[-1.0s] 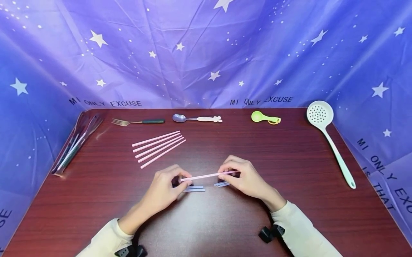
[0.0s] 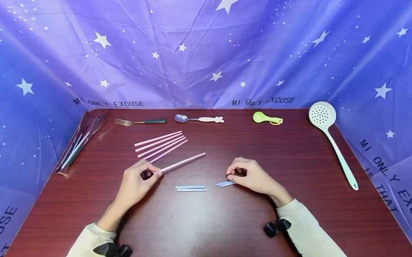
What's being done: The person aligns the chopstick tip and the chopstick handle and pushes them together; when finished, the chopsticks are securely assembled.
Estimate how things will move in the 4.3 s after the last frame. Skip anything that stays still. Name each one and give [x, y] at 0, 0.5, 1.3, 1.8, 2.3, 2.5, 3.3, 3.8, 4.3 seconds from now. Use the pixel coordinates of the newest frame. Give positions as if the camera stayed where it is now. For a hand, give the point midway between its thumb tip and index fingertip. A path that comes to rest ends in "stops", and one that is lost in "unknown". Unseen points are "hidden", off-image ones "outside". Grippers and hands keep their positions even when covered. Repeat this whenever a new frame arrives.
pink chopstick: [180, 163] [170, 157] stops
left hand: [163, 174] [153, 171] [152, 170] [151, 170] [159, 171] [177, 179] [201, 190] stops
right hand: [230, 178] [229, 183] [230, 185] stops

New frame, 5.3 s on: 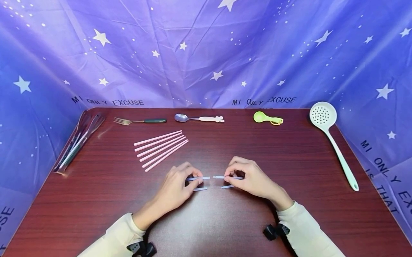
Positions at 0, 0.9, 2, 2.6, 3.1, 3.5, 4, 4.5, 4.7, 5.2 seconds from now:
blue chopstick handle: [196, 178] [199, 179] [199, 179] [199, 180] [200, 181] [201, 182] [197, 181] [173, 179] [165, 173] [159, 167]
blue chopstick tip: [229, 178] [225, 177] [225, 177] [225, 178] [225, 178] [225, 179] [226, 177] [204, 172] [193, 161] [182, 152]
left hand: [205, 181] [207, 182] [206, 183] [207, 184] [207, 185] [208, 185] [198, 185] [170, 185] [162, 178] [156, 172]
right hand: [228, 180] [225, 180] [223, 182] [221, 182] [220, 184] [220, 184] [223, 182] [226, 178] [229, 180] [234, 186]

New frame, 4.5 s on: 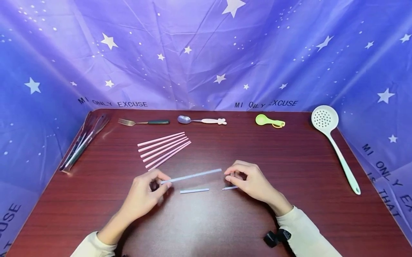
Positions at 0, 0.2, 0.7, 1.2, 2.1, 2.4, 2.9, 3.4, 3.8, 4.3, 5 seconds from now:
blue chopstick handle: [176, 179] [168, 173] [162, 167] stops
blue chopstick tip: [207, 173] [196, 162] [185, 152] stops
left hand: [173, 184] [165, 178] [159, 172] [158, 174] [158, 175] [158, 174] [172, 180] [200, 191] [201, 192] [200, 194] [202, 189]
right hand: [228, 179] [231, 181] [235, 187] [235, 188] [235, 188] [235, 188] [235, 188] [235, 189] [235, 188] [234, 188] [228, 189]

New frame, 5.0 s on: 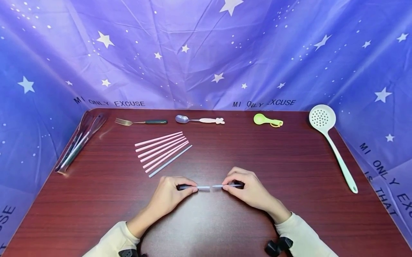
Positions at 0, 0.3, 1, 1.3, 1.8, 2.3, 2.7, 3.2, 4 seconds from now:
blue chopstick handle: [195, 188] [195, 187] [197, 188] [197, 187] [198, 188] [198, 188] [185, 184] [173, 179] [163, 174]
blue chopstick tip: [227, 186] [226, 186] [225, 186] [225, 185] [225, 185] [226, 183] [213, 176] [198, 164] [186, 159]
left hand: [200, 189] [200, 189] [202, 190] [202, 189] [203, 190] [197, 191] [177, 189] [161, 187] [153, 183]
right hand: [226, 188] [225, 189] [223, 189] [222, 188] [222, 189] [224, 187] [218, 177] [206, 162] [197, 154]

